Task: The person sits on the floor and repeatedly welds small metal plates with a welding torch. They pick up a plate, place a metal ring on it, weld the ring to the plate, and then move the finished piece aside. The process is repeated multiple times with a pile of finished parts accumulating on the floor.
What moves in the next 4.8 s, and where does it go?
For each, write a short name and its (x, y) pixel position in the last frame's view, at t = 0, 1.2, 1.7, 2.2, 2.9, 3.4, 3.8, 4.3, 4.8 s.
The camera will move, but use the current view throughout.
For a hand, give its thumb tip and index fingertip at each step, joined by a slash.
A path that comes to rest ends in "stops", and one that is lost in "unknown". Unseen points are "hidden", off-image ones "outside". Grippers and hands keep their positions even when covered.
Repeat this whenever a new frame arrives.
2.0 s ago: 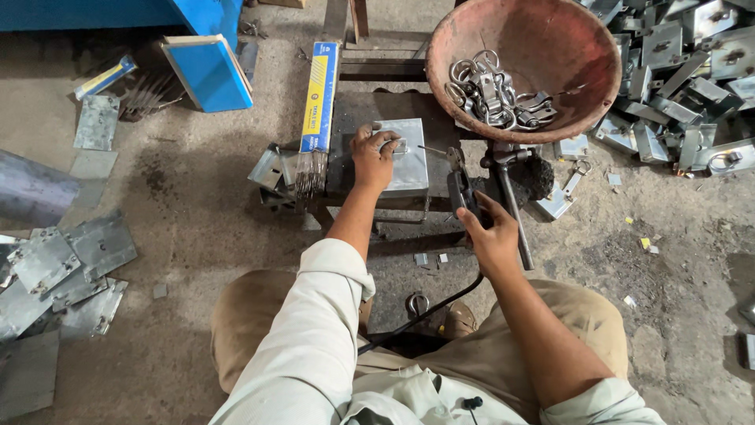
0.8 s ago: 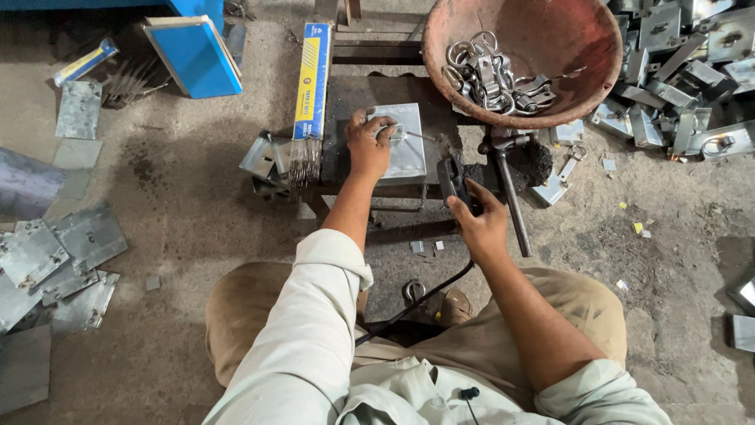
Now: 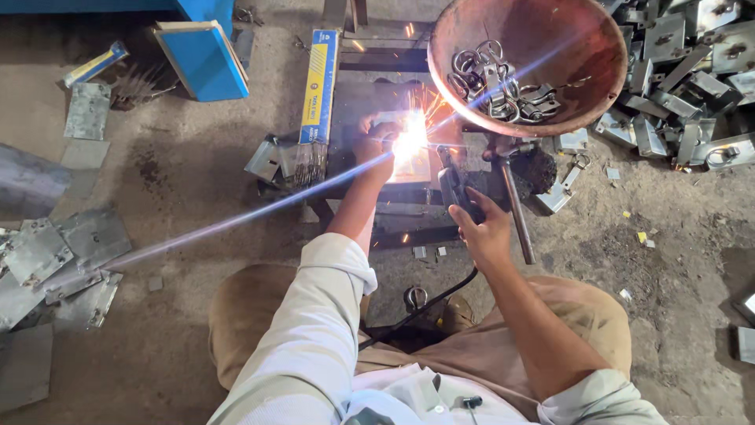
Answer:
shiny metal box with ring latch: (405, 149) (405, 150) (406, 152) (397, 155) (394, 156) (401, 161) (407, 172) (412, 170) (410, 167)
black welding electrode holder with cable: (455, 189) (456, 191) (453, 190) (494, 182) (510, 184) (516, 184) (484, 194) (457, 204) (455, 195)
left hand: (393, 134)/(398, 128) (399, 135)/(387, 124) (398, 137)/(381, 121) (366, 141)/(346, 131) (344, 179)/(391, 175) (359, 198)/(420, 197) (363, 207)/(361, 146) (363, 206)/(367, 141) (363, 199)/(367, 138)
right hand: (453, 210)/(463, 191) (453, 211)/(467, 192) (451, 212)/(464, 192) (502, 190)/(499, 171) (517, 199)/(511, 181) (529, 196)/(518, 184) (485, 210)/(496, 194) (455, 221)/(472, 200) (459, 214)/(465, 197)

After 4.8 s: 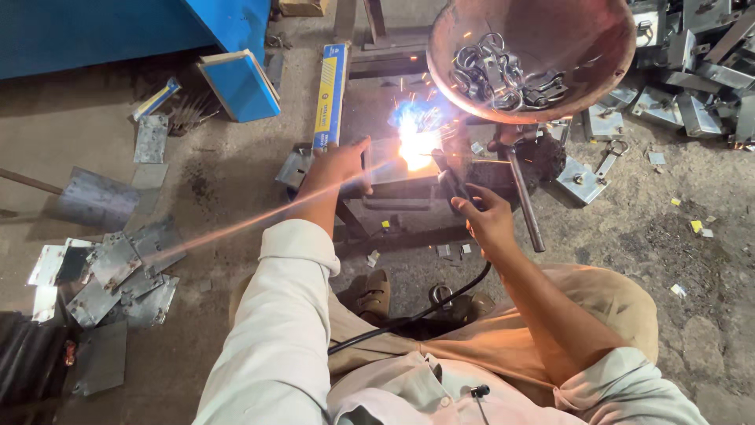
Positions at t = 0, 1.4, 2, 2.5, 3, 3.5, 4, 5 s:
shiny metal box with ring latch: (405, 159) (397, 155) (397, 155) (397, 155) (397, 155) (397, 155) (397, 155) (383, 154)
black welding electrode holder with cable: (452, 184) (485, 168) (396, 205) (389, 199) (392, 200) (388, 196) (399, 195) (703, 326)
left hand: (364, 194)/(366, 136) (380, 200)/(361, 136) (445, 283)/(452, 252) (447, 277)/(464, 243) (447, 278)/(450, 253) (449, 271)/(458, 249) (448, 275)/(464, 257) (369, 190)/(349, 122)
right hand: (455, 202)/(464, 187) (482, 197)/(481, 174) (406, 236)/(403, 205) (390, 220)/(388, 195) (396, 223)/(397, 195) (392, 220)/(391, 192) (401, 216)/(402, 188) (742, 349)/(707, 330)

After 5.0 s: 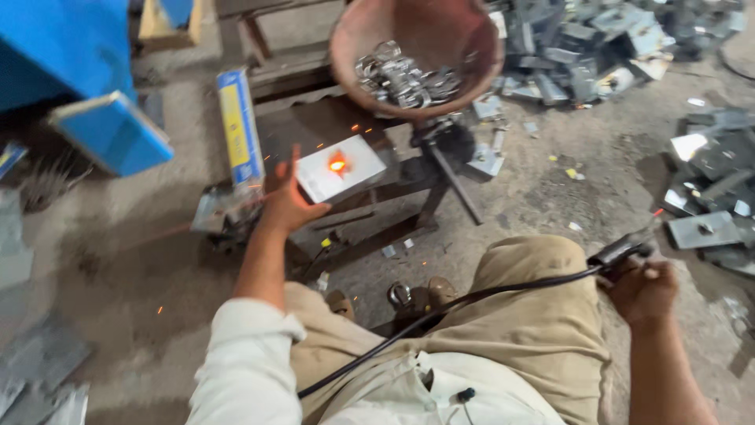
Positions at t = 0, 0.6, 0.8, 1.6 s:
shiny metal box with ring latch: (340, 169) (673, 182) outside hidden
black welding electrode holder with cable: (621, 253) (608, 330) hidden hidden
left hand: (327, 208)/(291, 144) (627, 206)/(687, 139) outside (265, 297)/(270, 284)
right hand: (650, 262)/(623, 255) (620, 323)/(610, 340) (631, 327)/(626, 345) (511, 203)/(511, 215)

